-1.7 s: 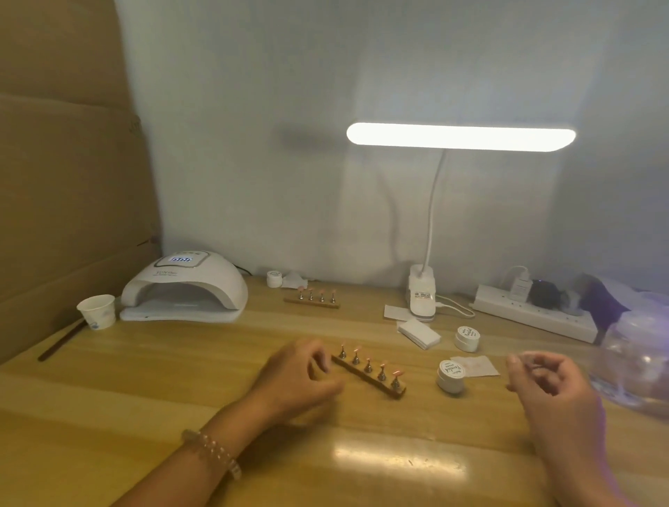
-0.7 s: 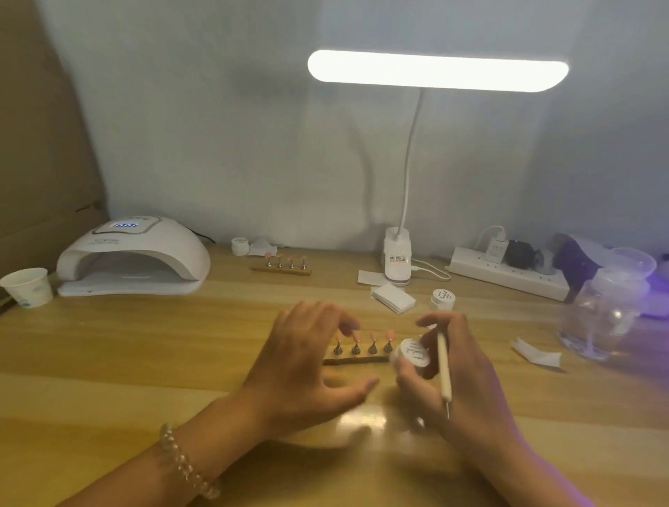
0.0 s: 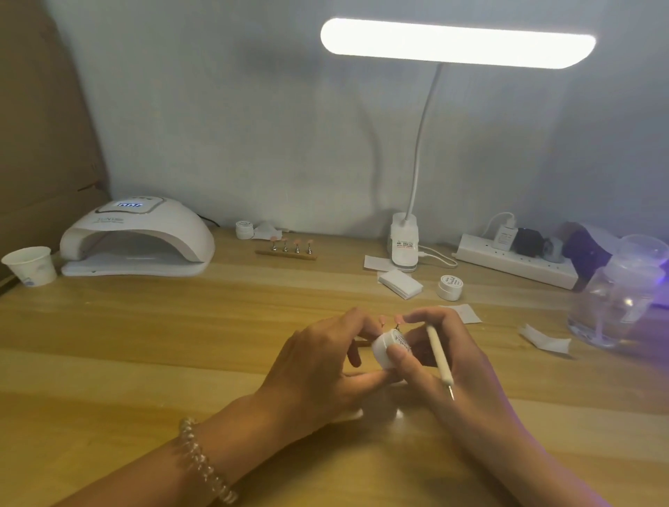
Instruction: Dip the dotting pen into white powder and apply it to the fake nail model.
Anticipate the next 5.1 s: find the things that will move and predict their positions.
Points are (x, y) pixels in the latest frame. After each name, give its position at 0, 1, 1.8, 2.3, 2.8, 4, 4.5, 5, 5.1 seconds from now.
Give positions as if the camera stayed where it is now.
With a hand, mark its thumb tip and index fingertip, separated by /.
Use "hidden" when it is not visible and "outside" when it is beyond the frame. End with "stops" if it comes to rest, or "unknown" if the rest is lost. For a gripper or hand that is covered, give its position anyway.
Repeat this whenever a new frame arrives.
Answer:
cream dotting pen: (440, 355) (438, 365) (423, 379) (488, 352) (475, 333) (477, 340) (465, 341) (523, 332) (500, 338)
small white powder jar: (388, 351) (385, 358) (382, 361) (378, 368) (380, 370) (317, 299) (300, 312) (374, 368) (376, 369)
white jar lid: (398, 342) (394, 348) (392, 356) (449, 337) hidden hidden hidden (450, 336) (450, 336)
left hand: (405, 374)/(384, 339) (395, 375)/(389, 358) (383, 376)/(389, 353) (386, 395)/(381, 358) (392, 395)/(386, 357) (329, 317)/(314, 291) (308, 322)/(299, 296) (381, 389)/(369, 346) (387, 393)/(375, 351)
right hand: (391, 354)/(402, 321) (391, 363)/(400, 324) (389, 374)/(391, 337) (445, 343)/(458, 333) (422, 334)/(412, 338) (418, 335)/(439, 339) (425, 336)/(426, 343) (483, 298)/(472, 304) (473, 310)/(470, 308)

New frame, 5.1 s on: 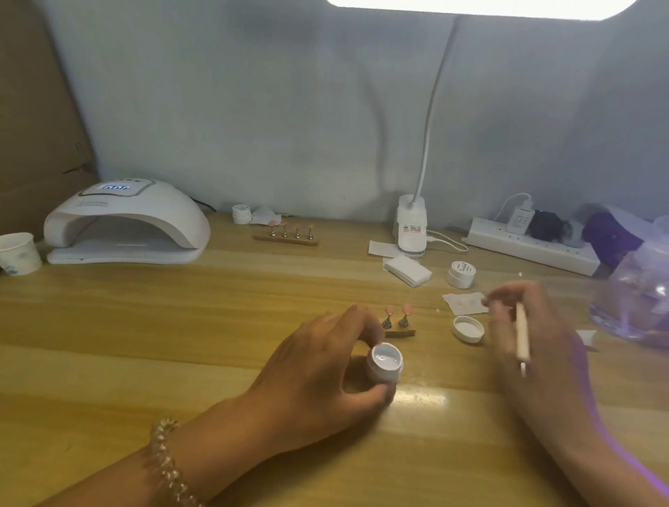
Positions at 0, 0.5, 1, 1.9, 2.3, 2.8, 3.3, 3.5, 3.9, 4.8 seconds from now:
cream dotting pen: (522, 330) (495, 341) (495, 340) (493, 334) (493, 335) (496, 336) (497, 335) (497, 329) (452, 366) (441, 367)
small white powder jar: (384, 364) (383, 359) (383, 359) (383, 359) (383, 359) (383, 359) (383, 359) (383, 359) (383, 359) (406, 351)
wooden stand with five fake nails: (391, 331) (391, 331) (335, 301) (276, 243) (298, 253) (336, 240) stops
wooden stand with four fake nails: (286, 239) (286, 239) (286, 239) (286, 239) (286, 239) (286, 239) (285, 240) (278, 275) (325, 341) (349, 340)
left hand: (396, 391)/(382, 345) (393, 379)/(372, 323) (307, 307)/(308, 279) (252, 247)/(254, 233) (279, 267)/(288, 236) (352, 247)/(321, 234) (267, 244)/(258, 239) (260, 289)/(249, 282) (299, 352)/(301, 330) (343, 347)/(338, 325)
right hand: (492, 299)/(488, 298) (455, 334)/(475, 319) (455, 336)/(475, 319) (442, 335)/(463, 316) (442, 334)/(462, 315) (445, 334)/(464, 314) (451, 332)/(467, 310) (452, 326)/(469, 303) (395, 363)/(414, 336) (394, 371)/(417, 341)

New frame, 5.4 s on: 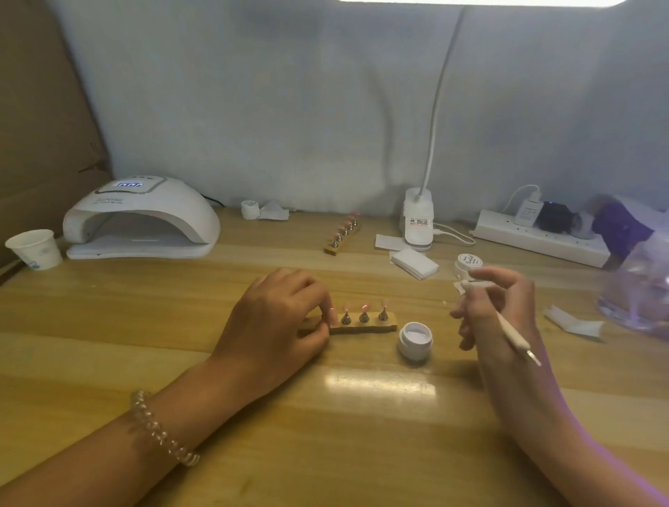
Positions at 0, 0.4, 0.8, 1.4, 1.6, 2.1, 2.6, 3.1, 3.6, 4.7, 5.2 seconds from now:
cream dotting pen: (503, 325) (477, 303) (470, 307) (479, 346) (479, 355) (467, 361) (466, 362) (465, 361) (465, 361) (480, 321) (477, 366)
pink fake nail on metal holder: (330, 317) (379, 356) (383, 360) stops
left hand: (326, 323)/(331, 322) (374, 364)/(382, 363) (380, 366)/(383, 365) (376, 365)/(384, 366) (379, 364)/(384, 365) (382, 366)/(384, 364) (383, 367)/(385, 367) (381, 366)/(383, 366) (382, 366)/(385, 366) (381, 370)/(387, 367) (377, 366)/(382, 366)
right hand: (473, 289)/(463, 273) (441, 300)/(441, 317) (434, 305)/(435, 320) (420, 315)/(429, 338) (414, 318)/(437, 344) (405, 343)/(432, 359) (404, 342)/(431, 359) (404, 340)/(427, 358) (404, 341)/(424, 359) (438, 300)/(438, 327) (409, 326)/(430, 348)

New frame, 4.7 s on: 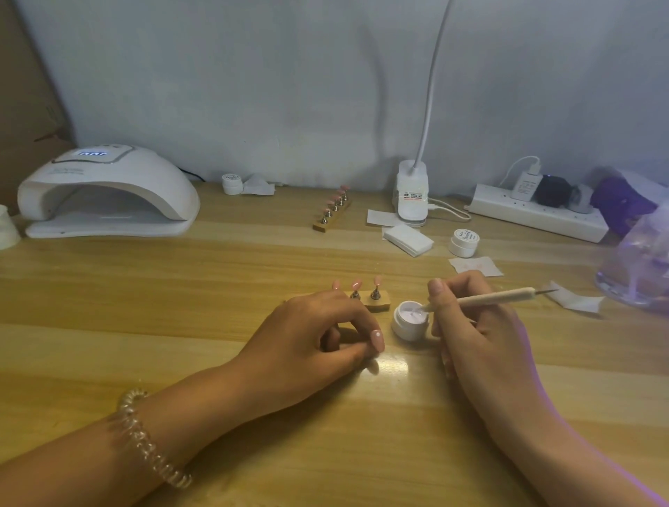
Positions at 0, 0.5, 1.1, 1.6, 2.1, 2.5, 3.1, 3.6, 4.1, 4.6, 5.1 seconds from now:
cream dotting pen: (481, 299) (478, 346) (466, 348) (465, 347) (464, 346) (466, 346) (482, 345) (487, 291) (484, 293) (474, 347) (466, 348)
right hand: (436, 277)/(435, 306) (404, 306)/(427, 328) (396, 328)/(422, 347) (393, 325)/(418, 348) (394, 326)/(419, 349) (396, 324)/(422, 344) (408, 308)/(434, 336) (445, 269)/(425, 301) (439, 276)/(423, 300) (401, 320)/(429, 342) (394, 327)/(423, 351)

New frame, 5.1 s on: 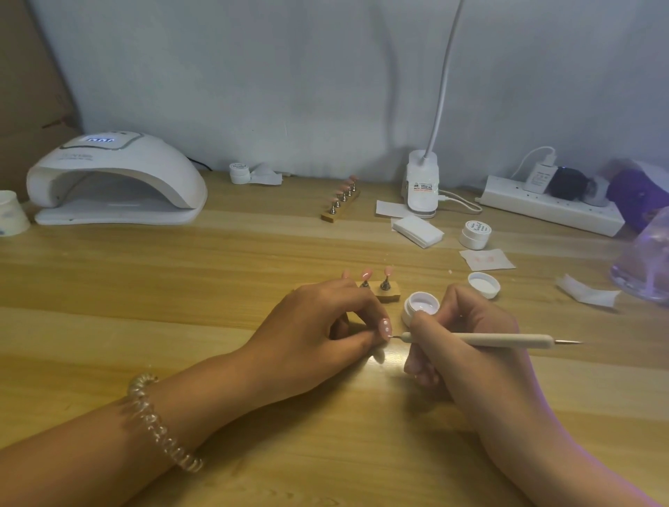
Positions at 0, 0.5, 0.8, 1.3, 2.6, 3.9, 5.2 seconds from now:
cream dotting pen: (481, 339) (481, 340) (480, 340) (481, 339) (534, 311) (479, 340) (520, 317)
pink fake nail on metal holder: (385, 329) (385, 329) (385, 329) (385, 329) (385, 330) (383, 328) (325, 280)
left hand: (381, 338)/(387, 334) (382, 338)/(388, 335) (380, 338)/(387, 334) (380, 338)/(387, 334) (377, 338)/(385, 336) (383, 335)/(386, 334) (329, 287)/(327, 282)
right hand: (406, 317)/(437, 341) (408, 318)/(439, 342) (405, 317)/(436, 341) (410, 319)/(438, 343) (469, 262)/(465, 286) (408, 319)/(441, 339) (459, 283)/(478, 307)

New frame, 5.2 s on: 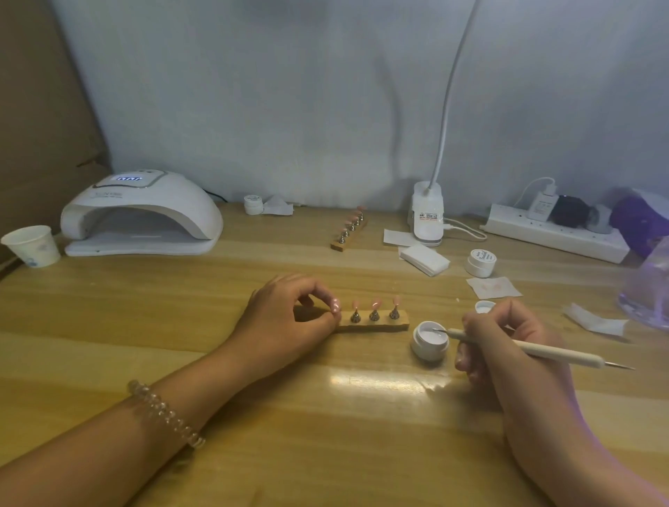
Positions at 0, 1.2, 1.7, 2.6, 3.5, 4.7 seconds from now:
cream dotting pen: (526, 348) (532, 308) (496, 315) (514, 349) (503, 359) (484, 367)
pink fake nail on metal holder: (355, 313) (380, 355) (392, 361) stops
left hand: (340, 316)/(338, 311) (379, 356)/(383, 348) (381, 365)/(387, 366) (387, 365)/(392, 363) (388, 361)/(390, 359) (389, 364)/(395, 363)
right hand: (466, 314)/(485, 338) (489, 283)/(464, 306) (454, 298)/(446, 325) (450, 303)/(468, 327) (439, 313)/(460, 334) (420, 333)/(447, 357)

